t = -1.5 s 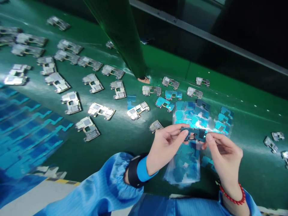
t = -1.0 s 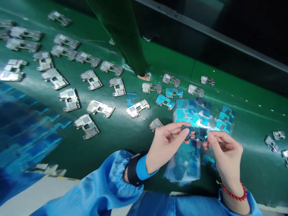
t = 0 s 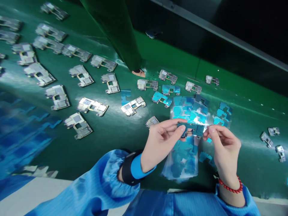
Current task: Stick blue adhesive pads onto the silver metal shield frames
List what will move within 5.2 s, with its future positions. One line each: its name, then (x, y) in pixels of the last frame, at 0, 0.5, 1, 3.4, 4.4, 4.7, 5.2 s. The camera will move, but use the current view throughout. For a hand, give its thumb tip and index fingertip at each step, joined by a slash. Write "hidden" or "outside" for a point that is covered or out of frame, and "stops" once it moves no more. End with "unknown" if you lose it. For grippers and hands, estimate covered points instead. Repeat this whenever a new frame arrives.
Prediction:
metal shield frame with blue pad: (191, 130) (191, 131) (189, 133) (103, 82) (217, 102) outside (262, 90)
left hand: (188, 127)/(188, 122) (180, 121)/(189, 120) (177, 119)/(187, 117) (130, 85)/(134, 81) (161, 99)/(164, 90) (166, 103)/(163, 91) (171, 105)/(165, 93)
right hand: (209, 131)/(206, 130) (205, 131)/(201, 129) (201, 134)/(200, 127) unknown

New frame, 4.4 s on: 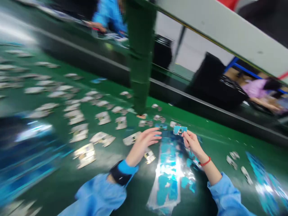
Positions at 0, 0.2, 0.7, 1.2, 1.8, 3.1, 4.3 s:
metal shield frame with blue pad: (180, 130) (222, 137) (217, 128) (217, 131) stops
silver metal shield frame: hidden hidden hidden (221, 142) (182, 167) (164, 156) (160, 175)
clear backing sheet with blue pads: (175, 159) (175, 159) (175, 159) (175, 159) (175, 159) (179, 154) (177, 154)
left hand: (158, 133)/(158, 129) (160, 135)/(158, 129) (162, 136)/(159, 130) (164, 136)/(160, 133) (180, 166)/(179, 162) (165, 149)/(163, 154) (176, 162)/(172, 172)
right hand: (185, 132)/(182, 136) (215, 139)/(211, 143) (214, 127)/(210, 131) (222, 138)/(218, 139) (183, 161)/(181, 159) (190, 159)/(191, 150) (178, 167)/(176, 162)

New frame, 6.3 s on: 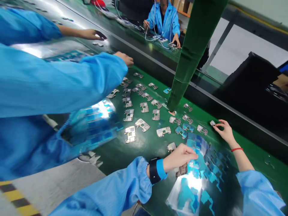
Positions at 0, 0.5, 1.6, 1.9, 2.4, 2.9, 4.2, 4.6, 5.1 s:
silver metal shield frame: (182, 170) (181, 175) (183, 172) (182, 173) (179, 166) (175, 158) (198, 152) (197, 149) (200, 154)
silver metal shield frame: (214, 125) (169, 122) (161, 125) stops
silver metal shield frame: (188, 108) (188, 108) (191, 114) (168, 116) (164, 117) hidden (166, 116) stops
clear backing sheet with blue pads: (206, 161) (201, 168) (198, 155) (193, 157) (193, 154) (193, 151) (208, 165) stops
left hand: (199, 158)/(193, 165) (200, 169)/(197, 171) (199, 164)/(198, 166) (199, 171)/(197, 169) unknown
right hand: (213, 128)/(215, 127) (170, 124)/(172, 122) (192, 117)/(194, 116) (171, 120)/(172, 118) (165, 118)/(170, 120) (180, 116)/(180, 116) (224, 159)/(225, 157) (216, 161)/(216, 159) (223, 162)/(222, 159)

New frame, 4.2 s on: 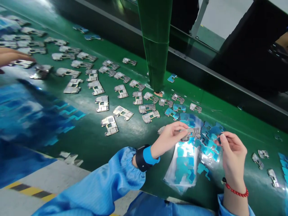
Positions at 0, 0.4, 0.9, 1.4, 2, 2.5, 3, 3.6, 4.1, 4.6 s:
silver metal shield frame: (191, 133) (190, 131) (194, 135) (194, 136) (195, 140) stops
blue adhesive pad: (216, 139) (212, 141) (217, 138) (203, 138) (195, 141) stops
left hand: (190, 131)/(188, 130) (189, 130)/(187, 127) (190, 137)/(193, 128) (191, 138)/(195, 130) (190, 143)/(197, 134) (188, 144)/(196, 134) (189, 146)/(196, 136) (190, 145)/(196, 136) (191, 145)/(196, 137) (194, 143)/(197, 138)
right hand: (221, 137)/(222, 134) (212, 140)/(212, 138) (220, 140)/(219, 137) (207, 142)/(207, 140) (202, 143)/(203, 140) (202, 143)/(203, 140) (202, 142)/(201, 140) stops

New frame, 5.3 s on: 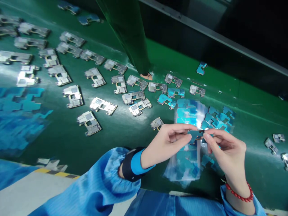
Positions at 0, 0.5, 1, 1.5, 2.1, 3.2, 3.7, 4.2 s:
silver metal shield frame: (198, 136) (197, 135) (197, 134) (196, 133) (195, 132) (203, 144) (179, 110) (24, 83)
blue adhesive pad: (197, 135) (196, 135) (196, 133) (195, 132) (194, 131) (203, 143) (179, 110) hidden
left hand: (194, 137)/(198, 130) (192, 136)/(196, 130) (191, 132)/(193, 128) (190, 131)/(192, 126) (190, 130)/(191, 125) (202, 155)/(186, 157) (182, 121)/(181, 124) outside
right hand: (204, 139)/(204, 133) (206, 139)/(204, 134) (210, 136)/(209, 132) (209, 136)/(209, 132) (211, 135)/(210, 133) (212, 135)/(204, 132) (219, 140)/(210, 133) (230, 111)/(207, 96)

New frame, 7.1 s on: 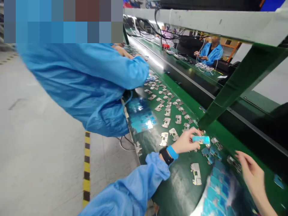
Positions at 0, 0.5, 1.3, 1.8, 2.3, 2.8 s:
silver metal shield frame: (201, 140) (200, 136) (202, 136) (240, 149) (256, 165) (256, 165)
blue adhesive pad: (201, 139) (199, 136) (202, 135) (239, 148) (256, 164) (256, 164)
left hand: (200, 147)/(202, 139) (192, 124)/(202, 127) (185, 121)/(202, 126) (187, 123)/(194, 124) (203, 139)/(204, 140) (222, 179)/(221, 179)
right hand: (243, 160)/(241, 156) (206, 140)/(203, 139) (210, 140)/(206, 137) (247, 151)/(244, 151) (240, 201)/(243, 184) outside/(238, 215)

